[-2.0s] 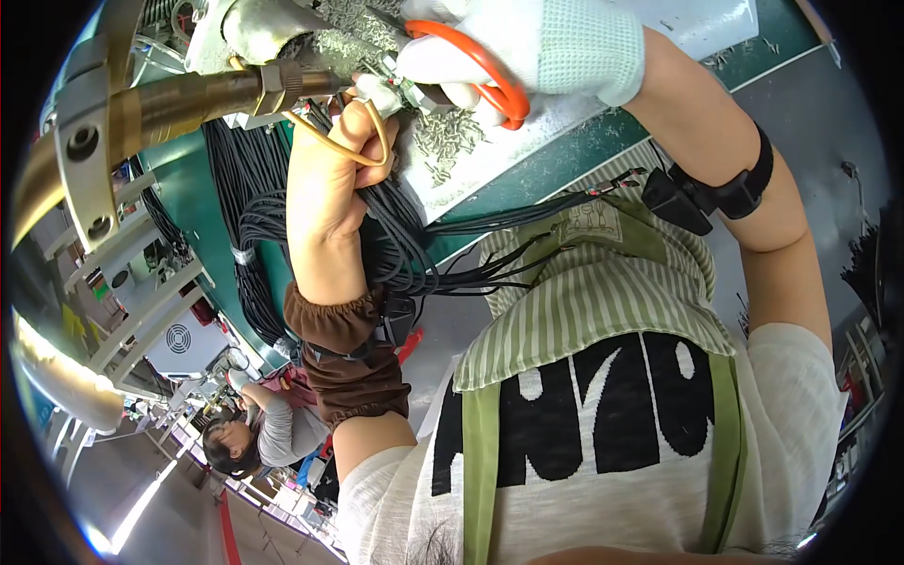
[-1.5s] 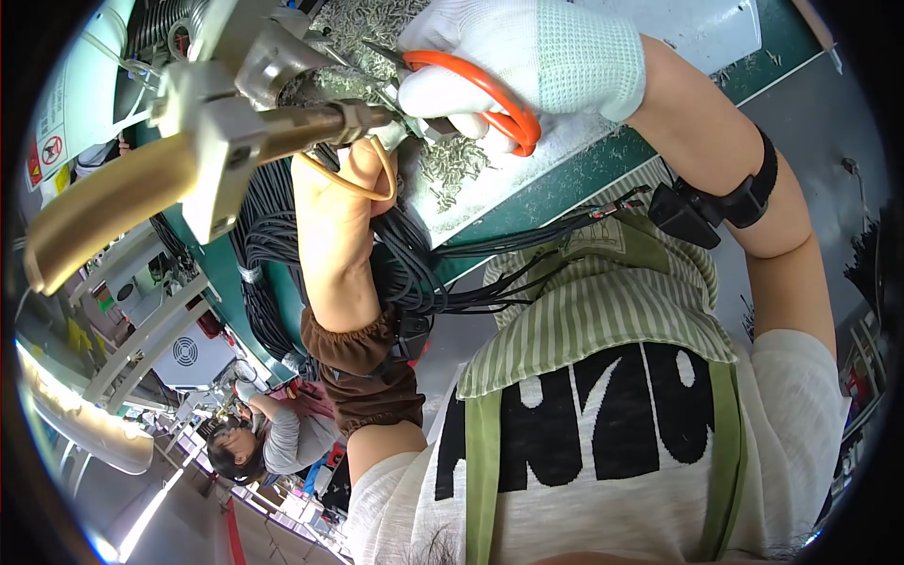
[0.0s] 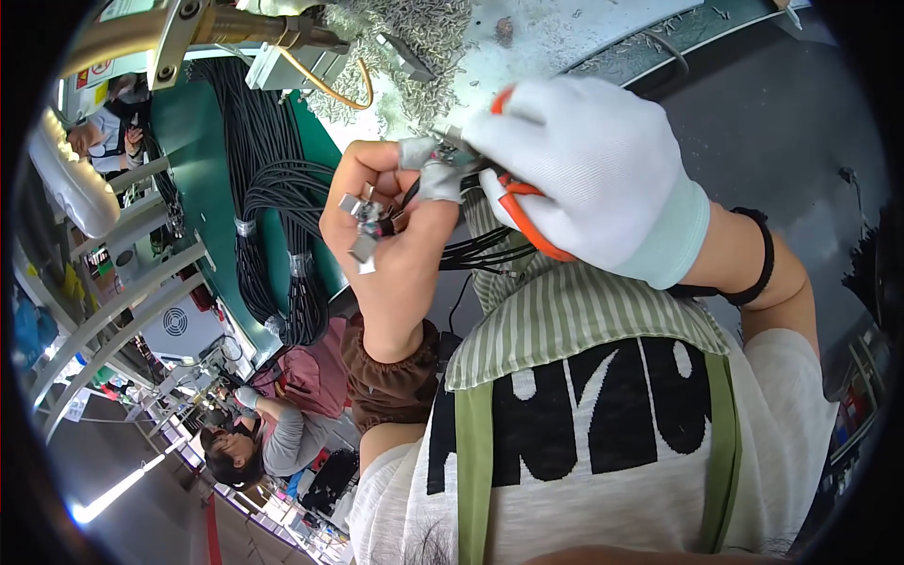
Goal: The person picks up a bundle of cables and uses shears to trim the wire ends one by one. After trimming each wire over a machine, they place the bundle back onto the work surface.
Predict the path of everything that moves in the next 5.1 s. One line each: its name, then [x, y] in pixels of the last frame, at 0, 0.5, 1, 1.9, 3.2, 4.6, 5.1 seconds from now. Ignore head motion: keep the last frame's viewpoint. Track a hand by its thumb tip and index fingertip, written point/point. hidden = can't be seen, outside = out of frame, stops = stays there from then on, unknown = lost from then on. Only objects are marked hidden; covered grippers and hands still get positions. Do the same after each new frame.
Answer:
orange-handled shears: [508, 194] [527, 197] [530, 192] [443, 25] [505, 120] [516, 214] [509, 210]
bundle of black cables: [301, 195] [303, 197] [312, 197] [378, 204] [315, 203] [301, 197] [295, 199]
left hand: [441, 171]/[418, 155] [439, 159]/[420, 151] [433, 154]/[420, 148] [372, 81]/[367, 102] [469, 204]/[466, 184] [439, 186]/[412, 161] [421, 175]/[404, 155]
right hand: [500, 149]/[503, 122] [506, 203]/[505, 181] [518, 178]/[516, 161] [408, 53]/[438, 68] [469, 119]/[490, 118] [497, 204]/[508, 194] [482, 203]/[478, 184]

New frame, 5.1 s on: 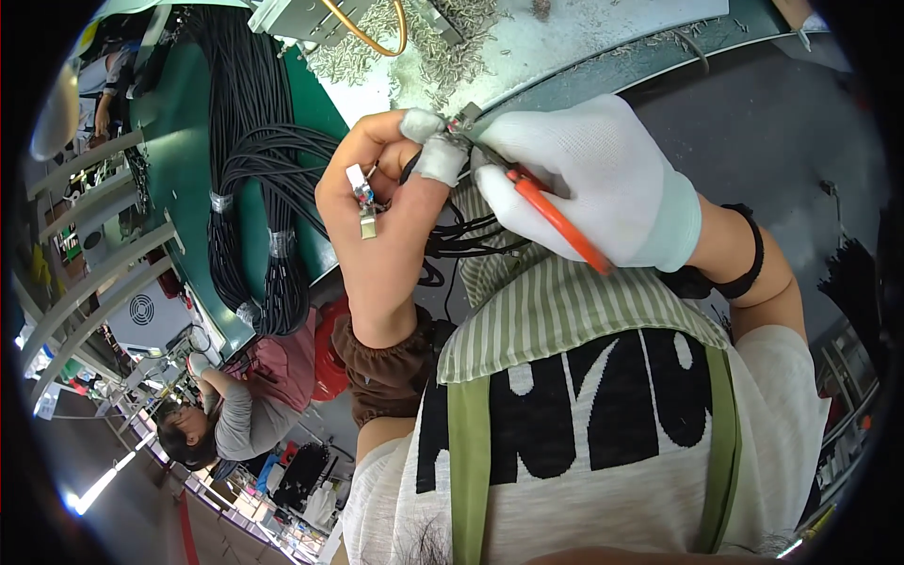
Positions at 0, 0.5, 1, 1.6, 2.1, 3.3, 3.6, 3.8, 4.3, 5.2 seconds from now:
orange-handled shears: [528, 191] [487, 13] outside outside [527, 24] [613, 122] [640, 117] [601, 125] [574, 201] [561, 181]
bundle of black cables: [287, 164] [389, 179] [391, 183] [395, 200] [386, 206] [303, 171] [313, 168] [307, 156] [302, 167] [306, 168]
left hand: [435, 146]/[416, 123] [371, 37]/[394, 59] [393, 38]/[391, 82] [394, 60]/[383, 88] [336, 78]/[347, 76] [426, 102]/[461, 83] [506, 166]/[509, 119] [497, 146]/[484, 106] [489, 137]/[465, 105] [476, 136]/[453, 115]
right hand: [500, 182]/[497, 161] [494, 31]/[530, 54] [433, 26]/[464, 39] [421, 24]/[479, 55] [422, 38]/[458, 48] [563, 99]/[571, 62] [596, 128]/[576, 140] [565, 135]/[544, 131] [549, 181]/[550, 159] [530, 181]/[539, 157]

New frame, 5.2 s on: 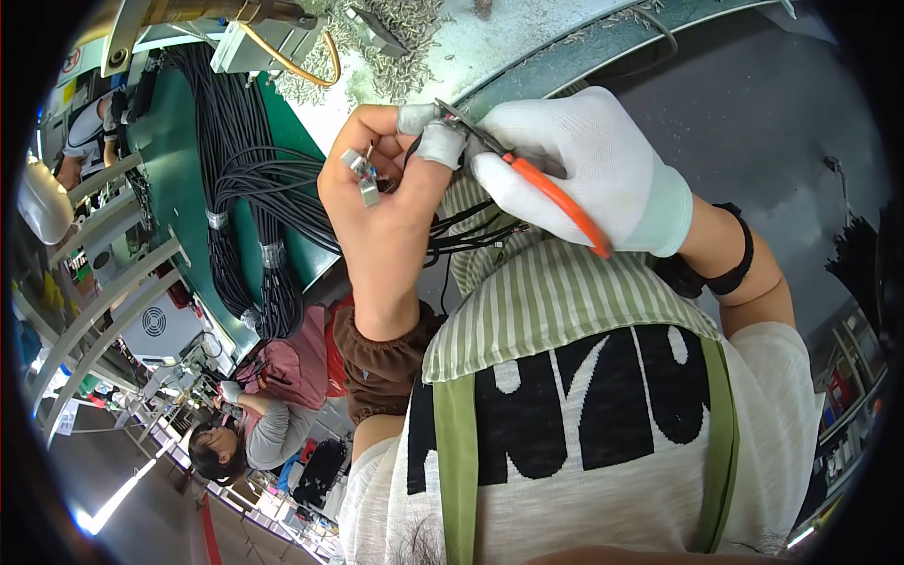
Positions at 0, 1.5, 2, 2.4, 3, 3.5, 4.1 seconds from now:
orange-handled shears: [523, 169] [432, 5] [435, 7] [421, 10] [424, 193] [538, 101] [501, 159]
bundle of black cables: [285, 184] [372, 203] [368, 211] [364, 205] [280, 191] stops
left hand: [437, 136]/[412, 119] [359, 79]/[350, 82] [362, 80]/[351, 92] [336, 80]/[344, 89] [332, 150]/[391, 111] [450, 156]/[422, 118] [435, 145]/[419, 129]
right hand: [492, 173]/[500, 148] [370, 30]/[428, 58] [369, 35]/[431, 69] [354, 34]/[413, 59] [420, 188]/[416, 156] [481, 120]/[503, 141] [517, 144]/[496, 101]

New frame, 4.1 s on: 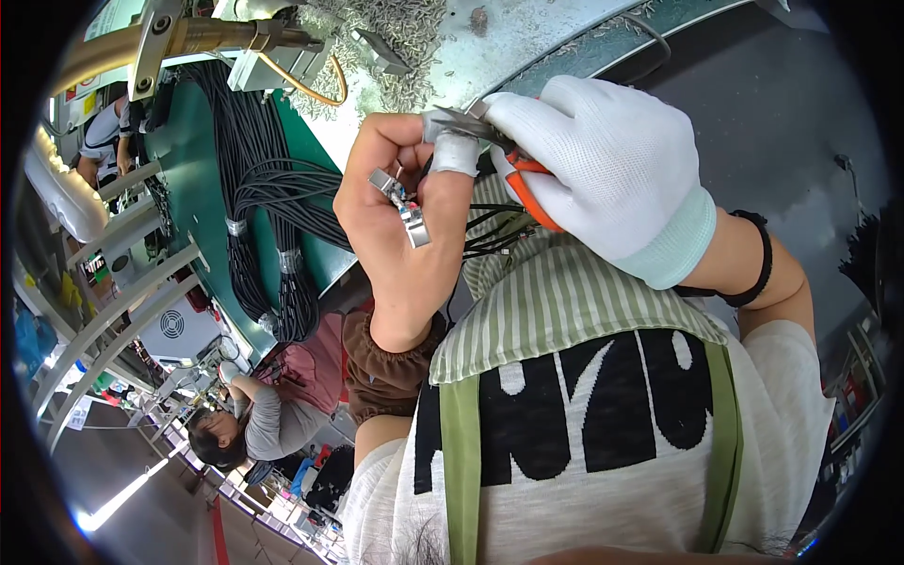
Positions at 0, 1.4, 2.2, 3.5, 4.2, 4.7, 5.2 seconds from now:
orange-handled shears: [516, 167] [523, 167] [507, 150] [428, 20] [426, 11] [525, 128] [567, 128]
bundle of black cables: [299, 195] [300, 195] [297, 198] [369, 220] [375, 217] [286, 197] [308, 190]
left hand: [450, 153]/[434, 138] [440, 142]/[428, 117] [436, 141]/[411, 114] [357, 78]/[352, 99] [366, 84]/[360, 81] [383, 158]/[375, 134] [453, 163]/[445, 115]
right hand: [531, 152]/[510, 110] [500, 169]/[511, 157] [484, 156]/[497, 144] [372, 46]/[420, 68] [380, 52]/[433, 74] [475, 121]/[492, 117] [526, 156]/[547, 174]

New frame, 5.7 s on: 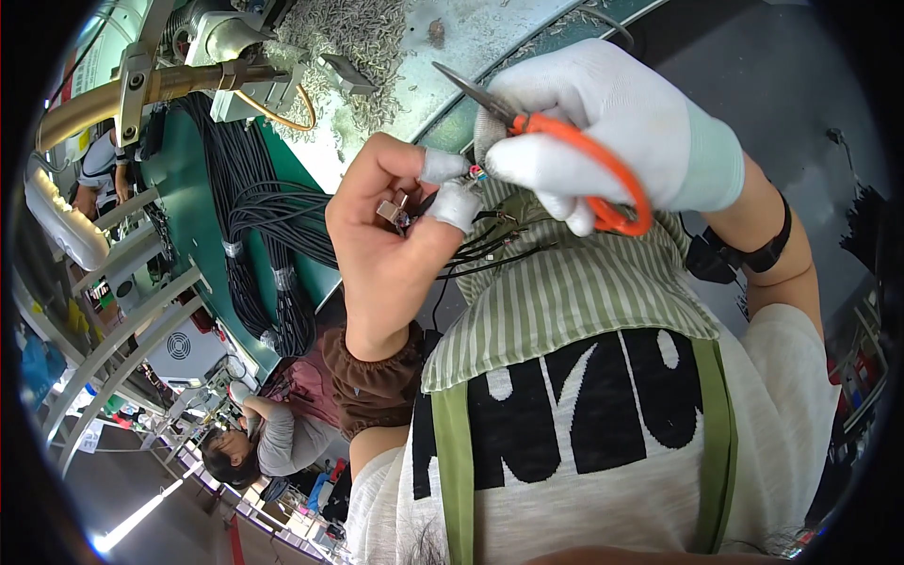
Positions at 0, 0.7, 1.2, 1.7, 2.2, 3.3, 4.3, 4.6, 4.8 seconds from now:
orange-handled shears: [544, 127] [503, 205] [488, 198] [506, 160] [399, 50] [399, 58] [478, 83] [468, 172] [469, 197]
bundle of black cables: [294, 219] [278, 223] [279, 227] [283, 220] [375, 239] [367, 241] [279, 221] [262, 222] [267, 220]
left hand: [457, 183]/[447, 165] [416, 168]/[395, 141] [414, 168]/[395, 147] [385, 167]/[380, 154] [336, 107]/[339, 108] [333, 127]/[336, 118] [430, 193]/[388, 149] [398, 182]/[365, 158] [398, 174]/[370, 148]
right hand: [516, 201]/[498, 171] [481, 196]/[471, 178] [466, 190]/[468, 171] [467, 175]/[484, 165] [358, 75]/[399, 82] [355, 106]/[399, 103] [420, 140]/[463, 164] [439, 136]/[450, 120] [469, 164]/[467, 141]

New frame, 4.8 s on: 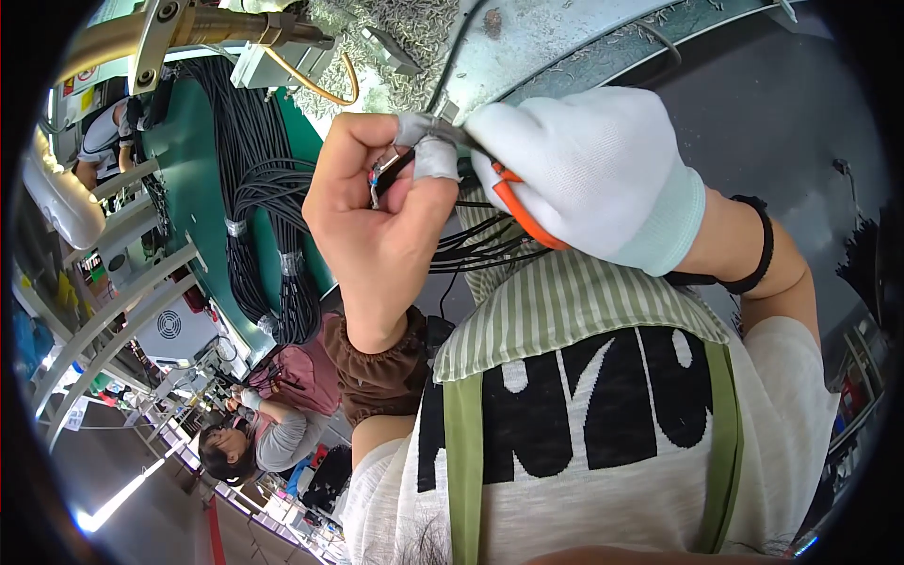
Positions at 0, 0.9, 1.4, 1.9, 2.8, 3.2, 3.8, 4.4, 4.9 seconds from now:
orange-handled shears: [504, 181] [493, 184] [512, 181] [500, 182] [498, 186] [503, 190] [502, 184] [431, 25] [446, 23]
bundle of black cables: [282, 191] [283, 197] [288, 198] [290, 195] [293, 199] [288, 206] [293, 202] [387, 221] [385, 222]
left hand: [432, 151]/[405, 120] [418, 167]/[397, 133] [427, 161]/[387, 130] [412, 171]/[391, 137] [435, 170]/[407, 135] [426, 159]/[399, 135] [432, 155]/[419, 140] [354, 82]/[364, 95] [371, 88]/[371, 91]
right hand: [507, 147]/[508, 124] [493, 171]/[475, 143] [483, 183]/[495, 176] [485, 164]/[488, 141] [503, 171]/[494, 146] [471, 205]/[487, 184] [474, 182]/[477, 169] [406, 43]/[416, 26] [386, 44]/[435, 75]

